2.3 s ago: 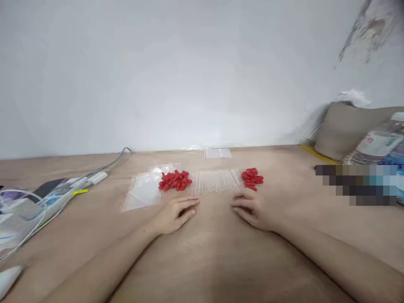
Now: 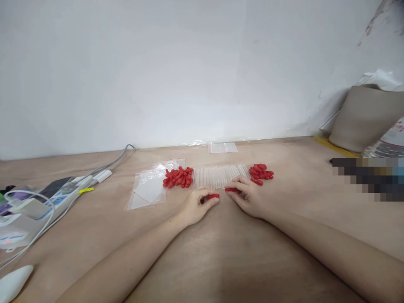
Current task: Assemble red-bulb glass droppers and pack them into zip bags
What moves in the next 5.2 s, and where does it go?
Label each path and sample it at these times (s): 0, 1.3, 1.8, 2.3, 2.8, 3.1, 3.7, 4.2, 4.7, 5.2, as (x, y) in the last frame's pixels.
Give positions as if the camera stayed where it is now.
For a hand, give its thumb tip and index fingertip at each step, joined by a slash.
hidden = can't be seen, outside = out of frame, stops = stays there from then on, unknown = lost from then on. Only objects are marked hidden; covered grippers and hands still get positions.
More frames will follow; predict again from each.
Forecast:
red rubber bulb: (231, 190) (239, 192) (240, 191) (227, 188) (230, 189) (232, 189) (232, 192) (235, 197) (238, 181) (276, 161)
red rubber bulb: (213, 196) (247, 161) stops
clear glass dropper tube: hidden (204, 178) (208, 182) (213, 188) (216, 191) (217, 191) (219, 192) (221, 197) (226, 189) (257, 181)
left hand: (219, 199)/(221, 197) (209, 172)/(203, 172) unknown
right hand: (232, 192)/(225, 191) (240, 195)/(232, 193) (239, 193)/(233, 191) (227, 192)/(222, 191) (227, 192)/(225, 192) (228, 192)/(226, 195) (230, 195)/(227, 194) (231, 198)/(231, 198) (231, 184)/(233, 178) (267, 153)/(275, 156)

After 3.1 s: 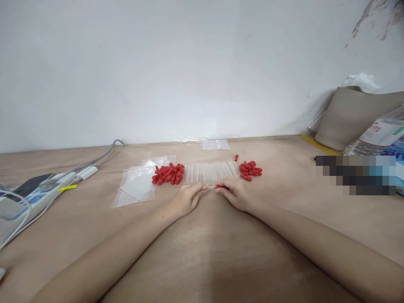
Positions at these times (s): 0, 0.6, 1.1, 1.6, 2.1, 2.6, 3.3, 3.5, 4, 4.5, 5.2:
red rubber bulb: (220, 186) (221, 188) (224, 193) (227, 178) (265, 159) (262, 163) hidden hidden hidden hidden hidden
red rubber bulb: (236, 157) (236, 157) (236, 157) (236, 157) (236, 157) (236, 157) (235, 159) (235, 151) (226, 188) stops
clear glass dropper tube: (206, 188) (208, 189) (210, 194) (215, 186) (246, 178) (266, 173) hidden hidden hidden hidden hidden
clear glass dropper tube: hidden hidden hidden hidden hidden hidden hidden hidden (198, 175) (202, 183) (210, 189)
left hand: (204, 191)/(207, 193) (208, 193)/(211, 189) (210, 196)/(213, 194) (209, 192)/(212, 185) (206, 189)/(208, 182) (206, 191)/(208, 188) (196, 183)/(195, 184) (194, 175)/(193, 175) (199, 170)/(194, 169) (198, 188)/(202, 185) (204, 191)/(210, 190)
right hand: (217, 189)/(215, 192) (219, 192)/(216, 191) (220, 195)/(220, 195) (220, 181)/(222, 175) (257, 150)/(264, 154) (259, 157)/(262, 161) (234, 160)/(236, 158) (233, 150)/(233, 148) (225, 191)/(227, 189) (221, 192)/(219, 190) (222, 192)/(219, 190)

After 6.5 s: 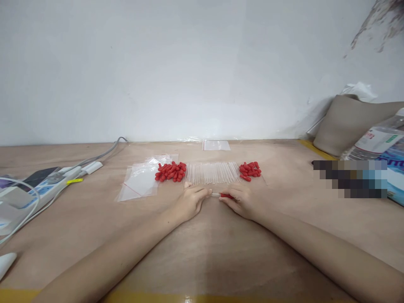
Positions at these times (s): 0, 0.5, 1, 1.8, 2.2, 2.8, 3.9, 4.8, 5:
red rubber bulb: (225, 195) (222, 195) (222, 192) (258, 162) (262, 166) hidden hidden hidden hidden
clear glass dropper tube: (212, 194) (210, 195) (210, 194) (264, 174) (266, 176) hidden hidden hidden hidden
red rubber bulb: hidden hidden hidden hidden hidden (246, 174) (223, 179) (224, 182) (222, 184)
clear glass dropper tube: hidden hidden hidden hidden hidden hidden (203, 173) (210, 183) (209, 185)
left hand: (206, 194)/(212, 195) (207, 195)/(212, 196) (208, 195)/(213, 193) (209, 192)/(212, 187) (209, 192)/(212, 189) (204, 181)/(202, 181) (204, 167)/(201, 168) (204, 186)/(210, 184) (204, 187)/(210, 184)
right hand: (223, 197)/(220, 197) (219, 198)/(217, 198) (217, 195)/(214, 192) (256, 161)/(257, 161) (261, 158)/(262, 162) (245, 178)/(248, 178) (226, 180)/(222, 173) (225, 185)/(218, 182) (224, 186)/(217, 183)

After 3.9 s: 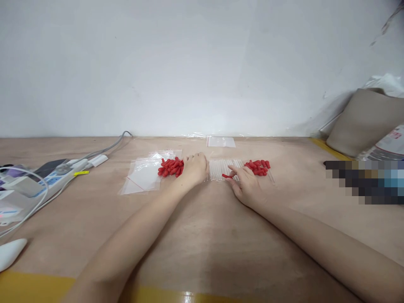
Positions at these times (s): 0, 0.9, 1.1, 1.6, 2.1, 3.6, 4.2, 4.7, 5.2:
red rubber bulb: (227, 177) (228, 180) (226, 182) (227, 186) (227, 189) (224, 190) (227, 186) (221, 183) (226, 187)
clear glass dropper tube: (206, 170) (214, 181) (212, 182) (214, 185) (215, 188) (213, 190) (213, 186) (211, 184) (212, 188)
left hand: (207, 164)/(205, 164) (207, 184)/(213, 181) (207, 184)/(213, 181) (205, 186)/(215, 184) (206, 188)/(217, 186) (209, 189)/(212, 193) (209, 188)/(211, 188) stops
right hand: (230, 178)/(226, 171) (229, 183)/(222, 179) (228, 184)/(221, 181) (226, 188)/(221, 189) (224, 192)/(222, 190) (229, 191)/(223, 195) (220, 187)/(216, 190) (221, 181)/(222, 188) (221, 192)/(220, 188)

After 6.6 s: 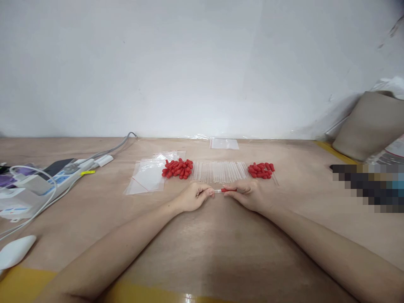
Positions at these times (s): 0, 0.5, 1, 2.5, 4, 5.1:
red rubber bulb: (227, 190) (252, 159) (272, 163) hidden hidden hidden
clear glass dropper tube: (214, 192) (234, 167) (274, 176) hidden hidden hidden
red rubber bulb: hidden hidden hidden (235, 181) (238, 189) (234, 192)
clear glass dropper tube: hidden hidden hidden hidden (216, 165) (218, 193)
left hand: (214, 190)/(213, 200) (207, 180)/(214, 180) (214, 189)/(218, 191) (209, 171)/(206, 171) (218, 167)/(214, 168) (215, 196)/(220, 193)
right hand: (227, 193)/(222, 190) (252, 157)/(251, 155) (267, 157)/(268, 159) (242, 186)/(238, 180) (238, 190)/(232, 188) (231, 196)/(227, 194)

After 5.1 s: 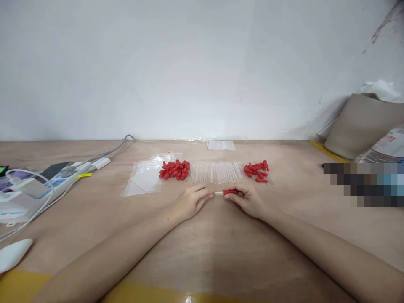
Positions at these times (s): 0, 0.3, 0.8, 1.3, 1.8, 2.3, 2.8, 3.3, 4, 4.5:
red rubber bulb: (230, 192) (229, 197) (228, 194) (230, 194) (229, 195) (268, 153) (264, 165) hidden hidden hidden
clear glass dropper tube: (215, 194) (215, 196) (215, 194) (216, 196) (215, 196) (259, 168) (270, 176) hidden hidden hidden
red rubber bulb: (261, 180) (261, 180) (261, 180) (261, 180) (261, 180) (261, 180) (261, 180) (261, 179) (233, 192) (236, 184)
left hand: (211, 196)/(216, 193) (211, 198)/(217, 194) (213, 197)/(218, 192) (212, 197)/(214, 199) (214, 197)/(215, 199) (211, 192)/(215, 180) (211, 192)/(216, 184) (212, 193)/(215, 186) (215, 170)/(206, 168) (211, 177)/(209, 179)
right hand: (227, 196)/(223, 194) (227, 199)/(223, 200) (225, 198)/(220, 196) (227, 197)/(225, 197) (226, 198)/(223, 196) (262, 147)/(264, 145) (259, 160)/(262, 158) (259, 182)/(260, 180) (230, 203)/(233, 203) (234, 187)/(233, 186)

